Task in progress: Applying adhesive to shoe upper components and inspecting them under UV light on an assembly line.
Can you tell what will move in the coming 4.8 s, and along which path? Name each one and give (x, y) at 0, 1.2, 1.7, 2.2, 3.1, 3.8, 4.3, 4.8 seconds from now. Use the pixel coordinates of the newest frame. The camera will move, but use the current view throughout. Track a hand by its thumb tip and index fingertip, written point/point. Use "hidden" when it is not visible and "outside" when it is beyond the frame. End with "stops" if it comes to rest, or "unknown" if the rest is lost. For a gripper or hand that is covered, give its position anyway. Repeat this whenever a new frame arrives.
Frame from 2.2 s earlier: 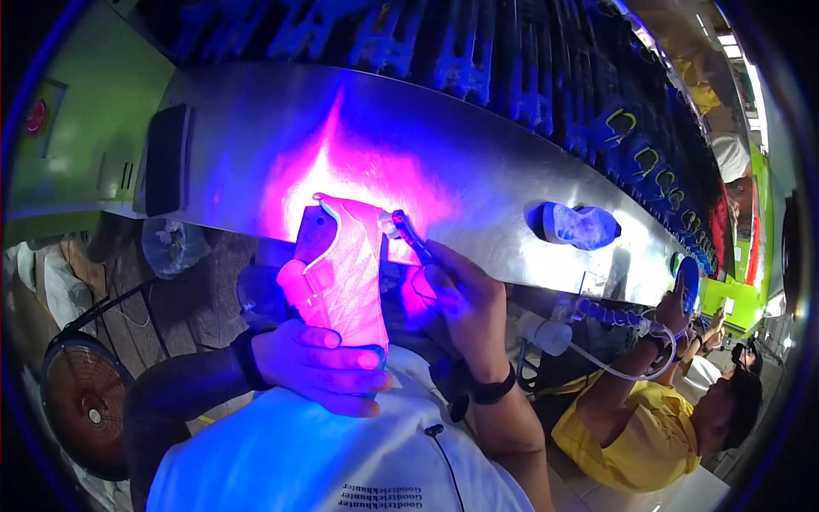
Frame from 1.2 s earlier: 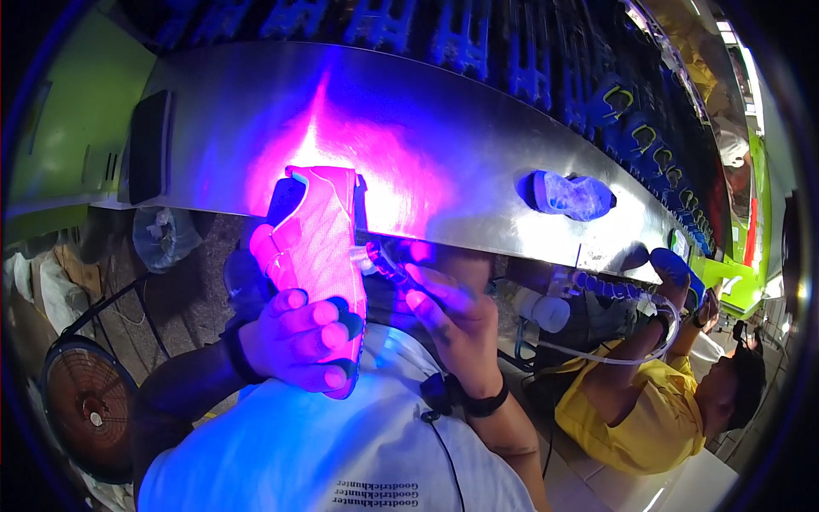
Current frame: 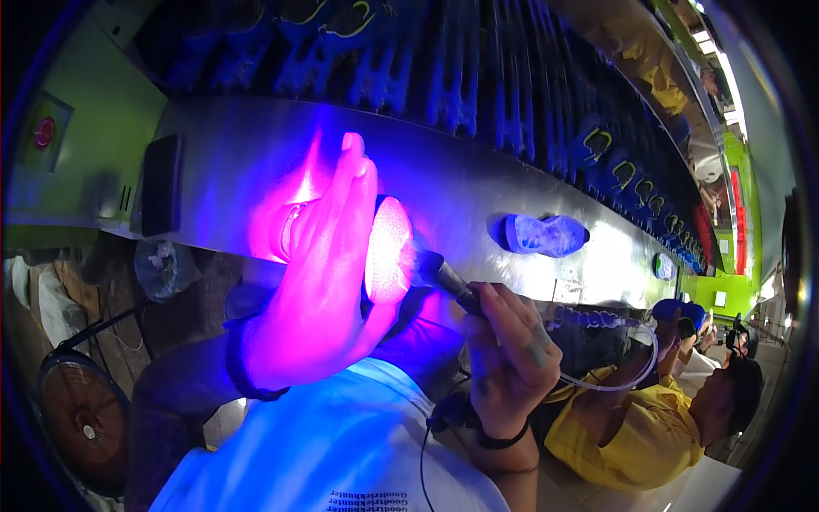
black adhesive brush: (448, 279) (412, 277) (399, 318) (401, 299) (423, 311) (418, 296) (427, 321) (414, 307)
blue shoe upper with green collar: (365, 250) (329, 298) (323, 289) (323, 291) (314, 284) (324, 301) (318, 305) (323, 318)
left hand: (386, 282)/(365, 162) (315, 389)/(309, 265) (312, 376)/(301, 238) (316, 364)/(289, 230) (255, 236)/(297, 224) (252, 257)/(333, 264) (264, 289)/(319, 288) (295, 345)/(335, 339)
right hand: (468, 320)/(483, 283) (434, 326)/(439, 285) (415, 354)/(420, 324) (417, 334)/(426, 301) (453, 345)/(455, 312) (476, 321)/(480, 301) (477, 341)/(477, 321) (439, 328)/(441, 303)

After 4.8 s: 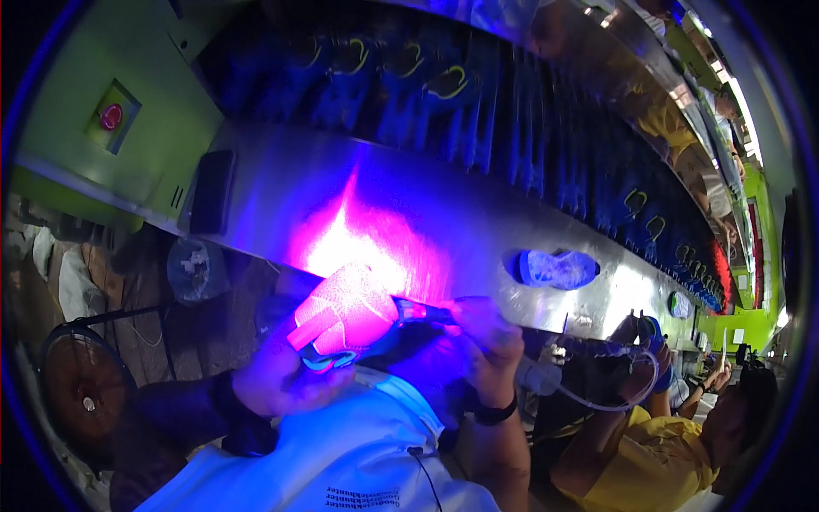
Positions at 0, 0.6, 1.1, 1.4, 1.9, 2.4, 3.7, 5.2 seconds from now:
black adhesive brush: (425, 312) (412, 273) (523, 261) (521, 286) (397, 330) hidden (540, 282) (390, 251)
blue shoe upper with green collar: (346, 314) (357, 295) (479, 173) (469, 208) (406, 234) (379, 234) (591, 186) (591, 186)
blue shoe upper with green collar: (449, 84) (449, 84) (449, 84) (449, 84) (449, 84) (449, 84) (504, 108) (546, 159)
blue shoe upper with green collar: (406, 60) (406, 60) (406, 60) (406, 60) (406, 60) (406, 60) hidden (330, 271)
left hand: (318, 327)/(353, 328) (320, 247)/(377, 264) (443, 138)/(458, 155) (427, 162)/(454, 184) (345, 186)/(404, 211) (324, 192)/(377, 213) (508, 115)/(518, 84) (361, 345)/(282, 243)
right hand: (445, 334)/(448, 310) (439, 306)/(437, 275) (519, 281)/(527, 268) (511, 292)/(521, 279) (430, 336)/(448, 315) (472, 315)/(524, 276) (527, 295)/(543, 287) (398, 285)/(408, 254)

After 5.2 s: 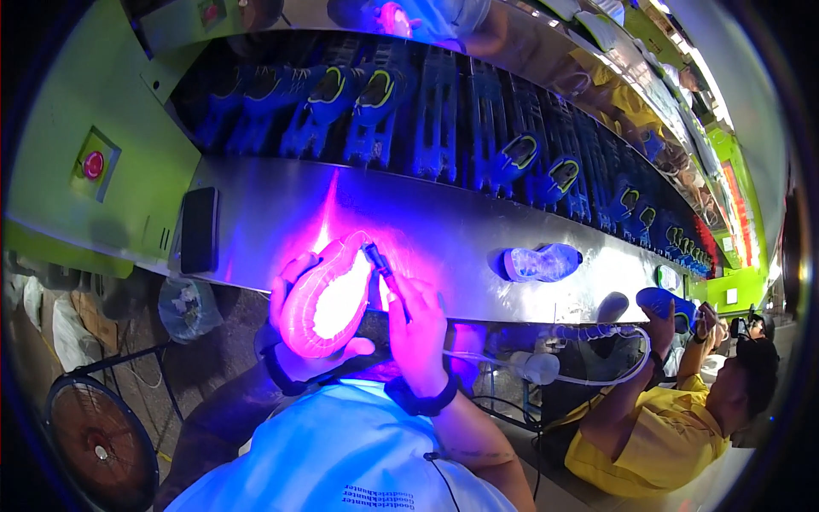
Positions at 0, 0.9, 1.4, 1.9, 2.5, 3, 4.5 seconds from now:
black adhesive brush: (383, 269) (389, 283) (386, 311) (379, 305) (405, 348) (437, 325) (414, 301)
blue shoe upper with green collar: (328, 294) (337, 330) (331, 329) (325, 329) (339, 325) (368, 296) (346, 317)
left hand: (369, 360)/(285, 275) (350, 414)/(367, 421) (350, 418)/(365, 428) (343, 419)/(344, 417) (361, 380)/(354, 343) (387, 328)/(362, 240) (329, 402)/(340, 295)
right hand: (394, 300)/(400, 270) (410, 300)/(411, 280) (399, 338)/(398, 323) (393, 333)/(396, 314) (424, 377)/(426, 352) (454, 356)/(459, 325) (429, 334)/(430, 304)

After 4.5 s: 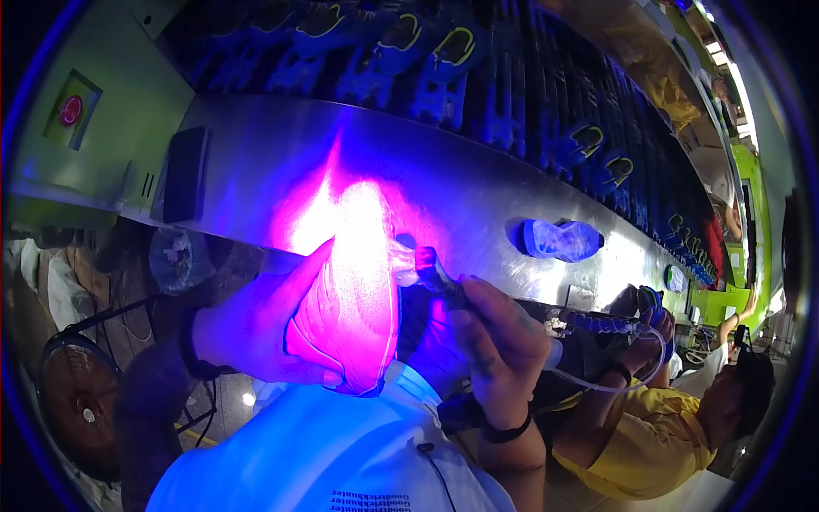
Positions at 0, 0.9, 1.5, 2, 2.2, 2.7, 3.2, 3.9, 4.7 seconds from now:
black adhesive brush: (438, 278) (420, 306) (443, 299) (460, 288) (454, 306) (452, 305) (499, 249) (550, 248) (544, 246)
blue shoe upper with green collar: (351, 288) (334, 263) (347, 259) (355, 283) (356, 300) (359, 308) (398, 239) (568, 142) hidden
blue shoe upper with green collar: (453, 50) (453, 50) (453, 50) (453, 50) (453, 50) (453, 50) (453, 50) (561, 83) (556, 126)
blue shoe upper with green collar: (399, 35) (399, 35) (399, 35) (399, 35) (399, 35) (399, 35) (399, 35) (399, 35) (520, 50)
left hand: (326, 388)/(345, 262) (322, 300)/(304, 204) (316, 233)/(324, 197) (295, 253)/(327, 264) (294, 292)/(341, 291) (315, 299)/(377, 324) (394, 210)/(429, 222) (555, 103)/(551, 73) (457, 43)/(448, 27)
right hand: (452, 319)/(457, 283) (437, 337)/(442, 306) (472, 336)/(477, 300) (497, 311)/(506, 284) (499, 318)/(502, 297) (484, 330)/(484, 301) (497, 269)/(505, 250) (545, 269)/(555, 256) (542, 265)/(544, 252)

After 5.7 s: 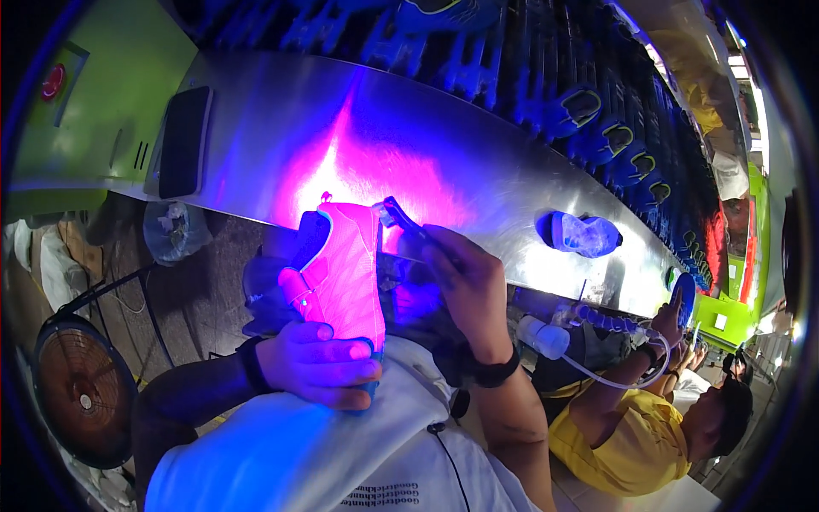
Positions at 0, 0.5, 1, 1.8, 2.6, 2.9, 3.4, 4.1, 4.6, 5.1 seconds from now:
black adhesive brush: (407, 224) (402, 295) (397, 293) (466, 307) (411, 215) (460, 221) (450, 256) (439, 262) (441, 296) (472, 271)
blue shoe upper with green collar: (338, 282) (329, 280) (327, 275) (374, 258) (337, 157) (357, 265) (351, 265) (349, 268) (336, 236) (357, 245)
left hand: (354, 384)/(372, 396) (364, 373)/(370, 394) (359, 375)/(359, 371) (409, 319)/(403, 211) (329, 245)/(342, 113) (334, 362)/(343, 230) (330, 371)/(330, 223) (340, 351)/(328, 205) (324, 250)/(299, 151) (319, 227)/(330, 190)
right hand: (427, 252)/(427, 228) (413, 324)/(415, 297) (423, 319)/(424, 291) (477, 347)/(495, 310) (427, 247)/(435, 219) (473, 263)/(487, 224) (468, 303)/(477, 262) (456, 302)/(466, 268) (458, 331)/(467, 298) (508, 307)/(519, 278)

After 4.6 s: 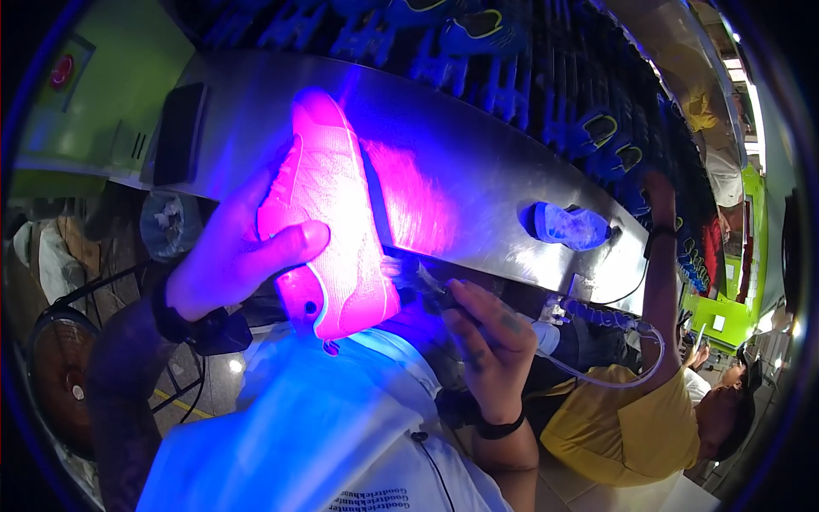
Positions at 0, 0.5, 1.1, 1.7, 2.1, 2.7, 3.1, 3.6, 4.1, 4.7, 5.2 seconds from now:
black adhesive brush: (429, 284) (457, 255) (479, 280) (458, 271) (549, 228) (549, 234) (548, 241) (551, 233) (417, 215) (407, 240) (407, 234)
blue shoe upper with green collar: (328, 224) (348, 232) (365, 275) (355, 269) (515, 128) (592, 130) stops
blue shoe upper with green collar: (481, 27) (481, 27) (481, 27) (481, 27) (481, 27) (539, 53) (564, 98) (558, 106) stops
blue shoe upper with green collar: (446, 13) (446, 13) (446, 13) (446, 13) (446, 13) (446, 13) (446, 13) (464, 58) (333, 258) stops
left hand: (314, 233)/(294, 142) (310, 210)/(322, 179) (281, 272)/(362, 248) (317, 249)/(380, 287) (516, 127)/(513, 96) (527, 71)/(540, 46) (568, 90)/(573, 58) (491, 107)/(486, 23) (337, 346)/(351, 340) (346, 368)/(365, 378) (348, 378)/(374, 353)
right hand: (446, 319)/(454, 286) (493, 293)/(502, 261) (527, 300)/(530, 272) (476, 288)/(483, 262) (541, 251)/(547, 235) (547, 258)/(551, 244) (549, 256)/(549, 246) (551, 249)/(555, 237) (427, 236)/(433, 215) (420, 273)/(423, 249) (422, 266)/(427, 242)

